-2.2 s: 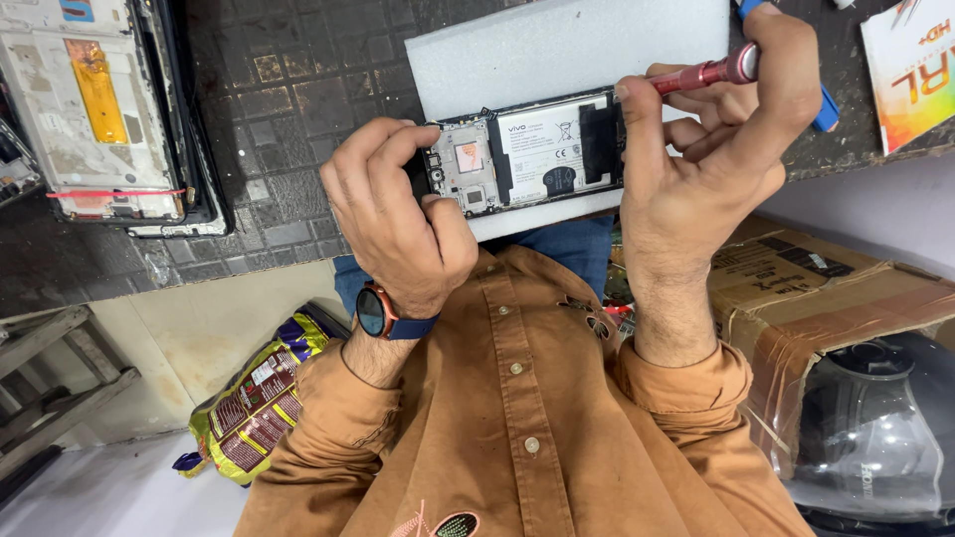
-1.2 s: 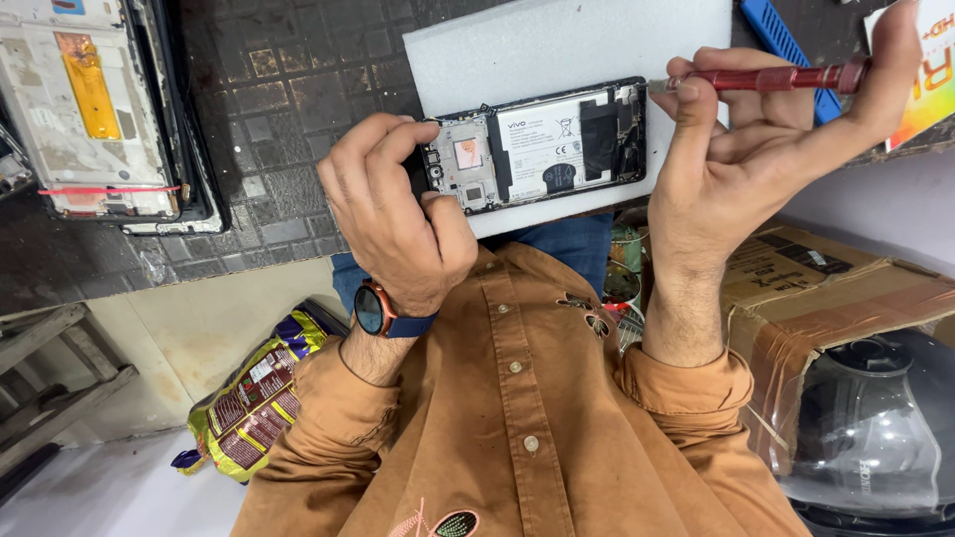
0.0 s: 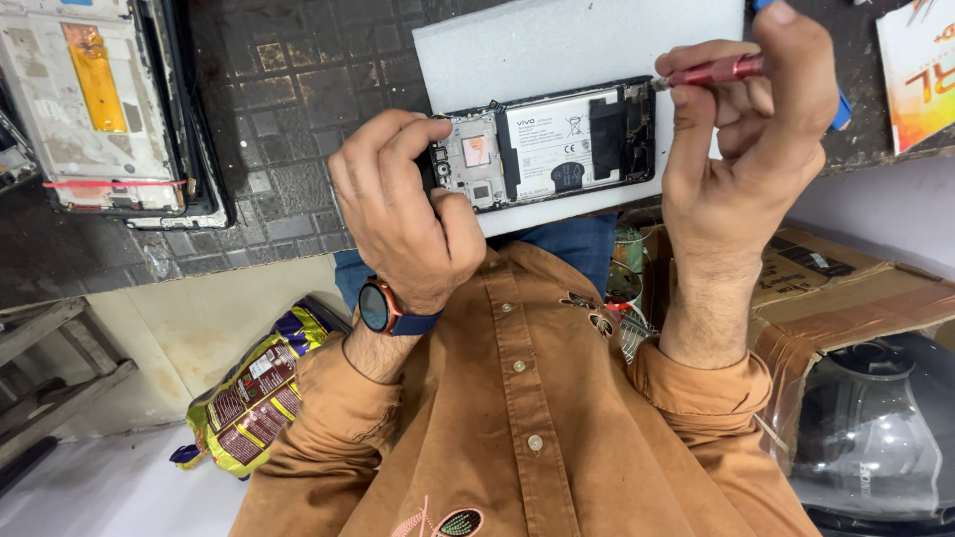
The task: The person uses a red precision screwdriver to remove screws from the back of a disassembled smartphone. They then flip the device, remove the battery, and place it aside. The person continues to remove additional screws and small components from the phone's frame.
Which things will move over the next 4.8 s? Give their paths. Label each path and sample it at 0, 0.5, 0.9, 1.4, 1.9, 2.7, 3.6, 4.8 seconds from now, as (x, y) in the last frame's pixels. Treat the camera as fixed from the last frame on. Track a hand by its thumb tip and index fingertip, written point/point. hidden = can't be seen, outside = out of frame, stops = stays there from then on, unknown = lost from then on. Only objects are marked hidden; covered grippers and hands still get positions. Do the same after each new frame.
red precision screwdriver: (719, 70) (723, 61) (727, 97) (785, 110) (762, 125) (721, 109) (720, 111) (734, 127)
right hand: (697, 66)/(778, 29) (695, 72)/(783, 24) (668, 96)/(786, 50) (733, 103)/(918, 112) (713, 137)/(859, 112) (692, 101)/(777, 73) (691, 109)/(792, 75) (695, 120)/(820, 104)

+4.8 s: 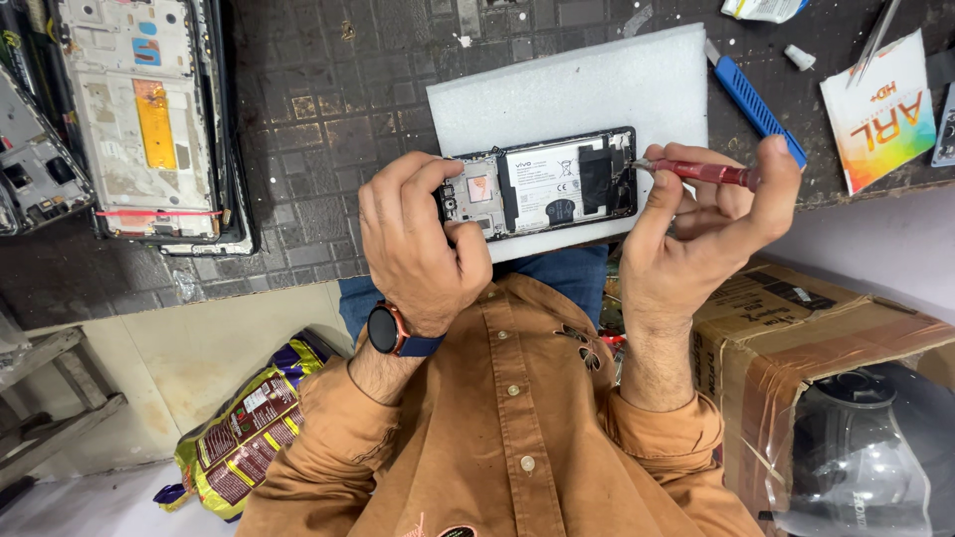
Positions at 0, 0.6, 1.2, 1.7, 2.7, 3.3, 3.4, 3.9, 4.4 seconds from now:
red precision screwdriver: (701, 172) (726, 171) (730, 158) (731, 175) (646, 174) (619, 174) (623, 149) outside outside
opened smartphone with white Vivo battery: (539, 186) (539, 185) (536, 189) (533, 190) (528, 207) (549, 198) (553, 168) outside outside
left hand: (449, 222)/(446, 164) (448, 222)/(445, 164) (487, 212)/(442, 151) (516, 250)/(433, 125) (512, 263)/(414, 141) (534, 246)/(426, 103) (530, 224)/(403, 102) (500, 218)/(409, 143) (501, 222)/(419, 146)
right hand: (669, 165)/(768, 154) (693, 174)/(812, 163) (708, 156)/(824, 140) (707, 165)/(820, 171) (584, 227)/(636, 129) (568, 248)/(604, 120) (575, 226)/(613, 94) (634, 33)/outside outside

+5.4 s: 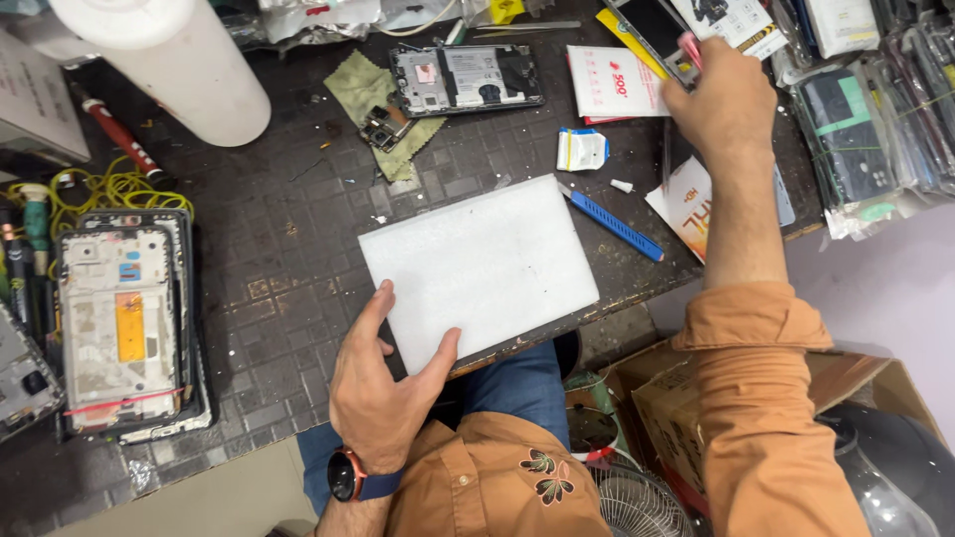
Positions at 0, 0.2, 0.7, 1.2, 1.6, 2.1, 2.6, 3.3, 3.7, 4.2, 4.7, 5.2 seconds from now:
red precision screwdriver: (692, 51) (694, 62) (736, 50) (779, 86) (750, 191) (607, 340) (565, 345) (596, 341) (591, 329) (587, 323) (560, 281) (538, 319)
silver phone midframe with black center panel: (657, 27) (655, 30) (681, 36) (715, 61) (646, 120) (501, 283) (465, 310) (471, 324) (463, 324) (458, 325) (420, 347) (384, 354)
left hand: (450, 333)/(378, 290) (451, 332)/(378, 289) (451, 329)/(379, 289) (451, 332)/(378, 293) (449, 334)/(379, 294) (429, 340)/(387, 289) (421, 344)/(391, 293) (423, 337)/(409, 311) (417, 330)/(401, 310) (418, 325)/(398, 309) (382, 338)/(376, 322) (333, 326)/(351, 308)
right hand: (665, 81)/(695, 57) (678, 90)/(696, 70) (730, 65)/(733, 70) (761, 78)/(763, 87) (718, 167)/(727, 171) (588, 310)/(588, 300) (563, 325)/(549, 311) (567, 304)/(572, 298) (560, 297)/(568, 286) (554, 293)/(565, 288) (527, 263)/(521, 262) (498, 318)/(502, 293)

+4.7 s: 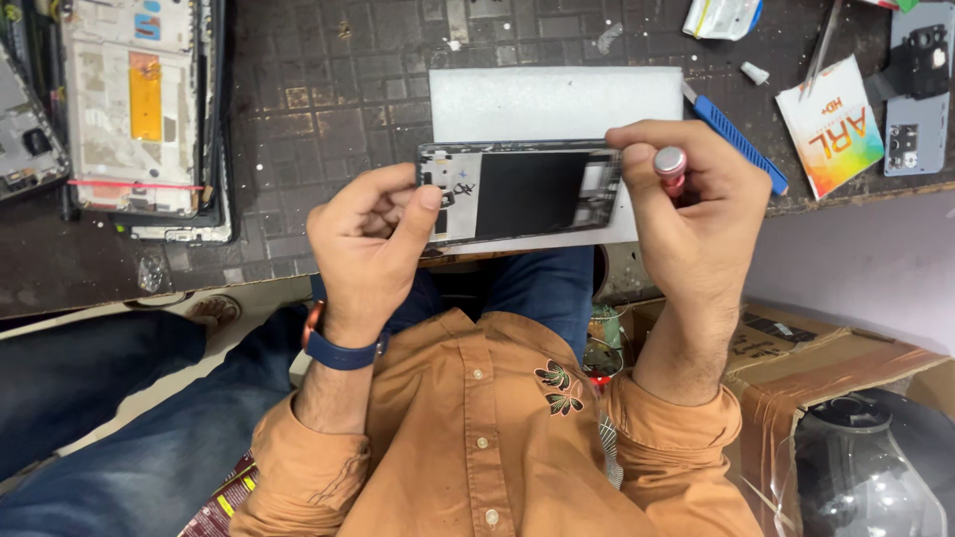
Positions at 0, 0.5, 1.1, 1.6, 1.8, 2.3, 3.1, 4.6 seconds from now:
red precision screwdriver: (671, 175) (627, 217) (687, 199) (663, 200) (663, 202) (689, 205) (697, 232) (542, 329)
silver phone midframe with black center panel: (525, 192) (497, 179) (555, 186) (544, 188) (547, 186) (556, 212) (565, 170) (536, 189)
left hand: (434, 196)/(428, 176) (381, 164)/(402, 152) (454, 202)/(447, 176) (453, 204)/(448, 169) (452, 199)/(449, 169) (464, 197)/(450, 208) (453, 188)/(443, 154) (471, 192)/(465, 166)
right hand: (635, 143)/(628, 140) (574, 206)/(593, 174) (625, 177)/(636, 184) (617, 188)/(626, 181) (617, 188)/(625, 181) (645, 185)/(644, 210) (654, 233)/(651, 222) (517, 346)/(519, 303)

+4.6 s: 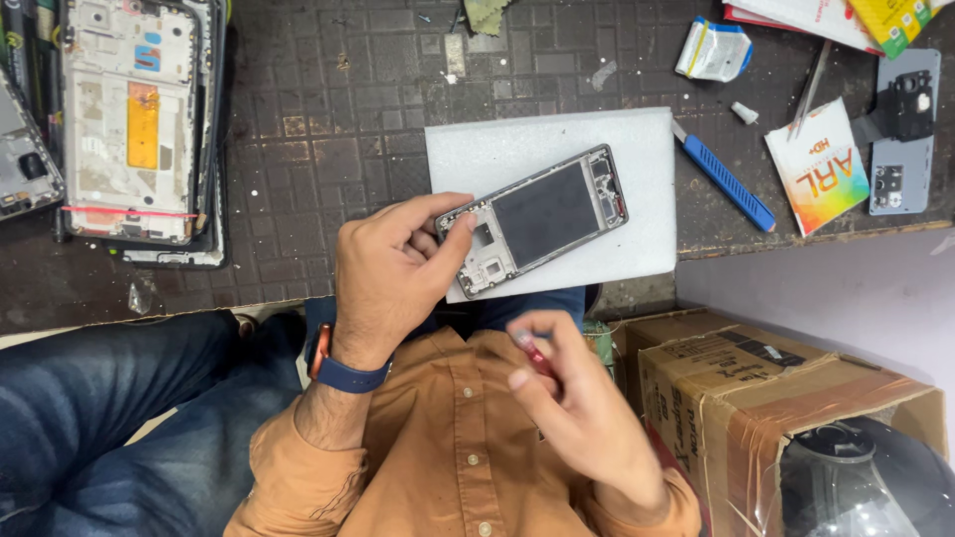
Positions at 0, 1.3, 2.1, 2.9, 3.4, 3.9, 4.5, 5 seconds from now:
red precision screwdriver: (537, 358) (578, 101) (589, 113) (668, 36) (582, 211) (573, 217) (617, 226) (639, 323)
silver phone midframe with black center panel: (534, 221) (532, 220) (535, 221) (538, 218) (526, 215) (528, 221) (567, 228) (575, 221)
left hand: (469, 222)/(463, 195) (470, 216)/(458, 192) (471, 214)/(442, 200) (468, 210)/(443, 199) (461, 205)/(440, 194) (463, 214)/(441, 197) (450, 205)/(425, 183) (410, 87)/(400, 79)
right hand: (512, 374)/(515, 330) (565, 116)/(579, 116) (570, 112)/(590, 123) (644, 42)/(656, 20) (548, 287)/(572, 161) (536, 276)/(554, 150) (573, 271)/(616, 172) (610, 303)/(625, 285)

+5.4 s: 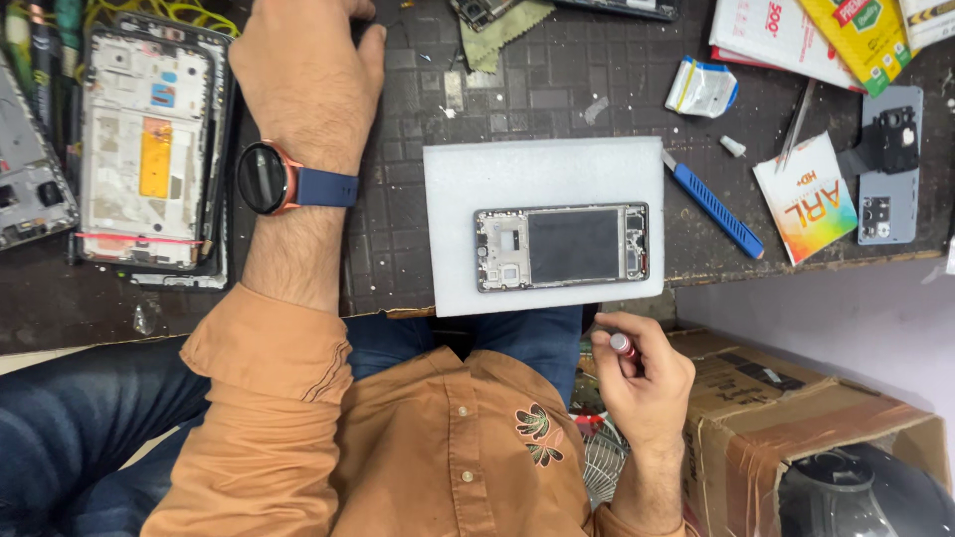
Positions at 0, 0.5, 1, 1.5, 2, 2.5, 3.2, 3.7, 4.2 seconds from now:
red precision screwdriver: (625, 349) (628, 353) (645, 354) (566, 385) (557, 379) (558, 368) (565, 364) stops
left hand: (378, 32)/(358, 16) (385, 20)/(363, 20) (520, 273)/(529, 249) (512, 396)/(518, 375) (500, 376)/(495, 363) (439, 252)/(428, 241) (394, 44)/(364, 18) (394, 13)/(379, 27) (494, 36)/(443, 17)
right hand: (599, 332)/(607, 317) (601, 331)/(607, 322) (610, 334)/(628, 306) (525, 377)/(534, 367) (525, 371)/(529, 365) (534, 361)/(535, 347) (541, 358)/(539, 349) stops

